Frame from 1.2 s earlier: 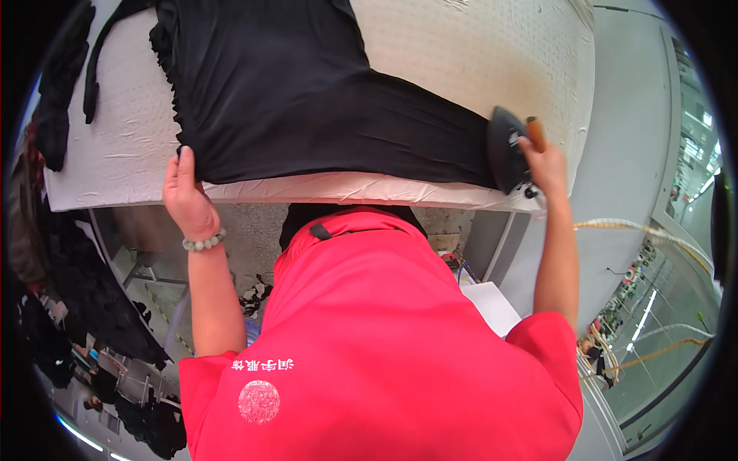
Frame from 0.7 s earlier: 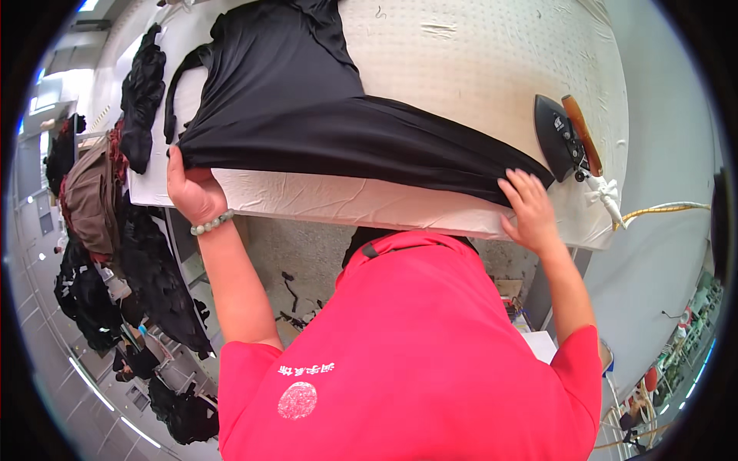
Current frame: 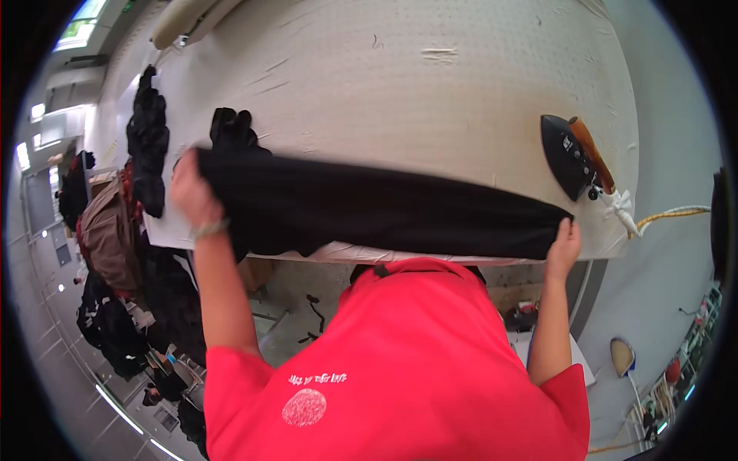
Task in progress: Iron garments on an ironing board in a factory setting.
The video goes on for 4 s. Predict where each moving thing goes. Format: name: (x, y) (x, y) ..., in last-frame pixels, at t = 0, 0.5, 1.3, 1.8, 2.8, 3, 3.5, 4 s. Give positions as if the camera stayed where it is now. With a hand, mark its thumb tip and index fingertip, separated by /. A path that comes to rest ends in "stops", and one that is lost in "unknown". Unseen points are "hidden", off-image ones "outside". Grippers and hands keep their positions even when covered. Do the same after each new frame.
black long-sleeved top: (311, 210) (347, 160) (325, 156) (332, 153) (339, 146) (339, 148) (327, 160) (474, 274)
steam iron with wooden handle: (573, 156) (574, 156) (383, 138) (437, 182) (498, 170) (530, 151) (587, 133) (592, 121)
left hand: (189, 162)/(190, 147) (338, 87)/(326, 83) (334, 72)/(333, 78) (333, 85)/(327, 81) (324, 58)/(328, 63) (314, 62)/(319, 68) (308, 81)/(310, 85) outside
right hand: (564, 219)/(558, 220) (590, 162)/(605, 150) (406, 159)/(404, 126) (454, 206)/(463, 168) (515, 179)/(531, 169) (547, 139)/(560, 142) (595, 120)/(603, 127) (501, 57)/(503, 57)

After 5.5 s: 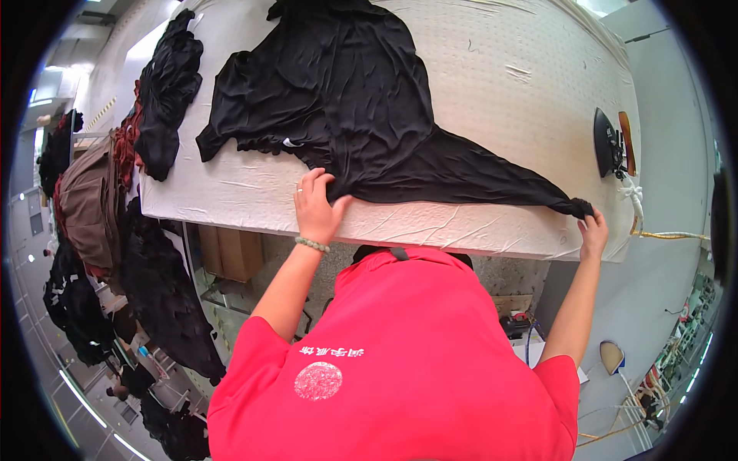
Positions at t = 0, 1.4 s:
black long-sleeved top: (346, 109) (365, 115)
left hand: (343, 190)/(330, 176) (253, 153)/(259, 154)
right hand: (586, 211)/(587, 205) (542, 233)/(545, 242)

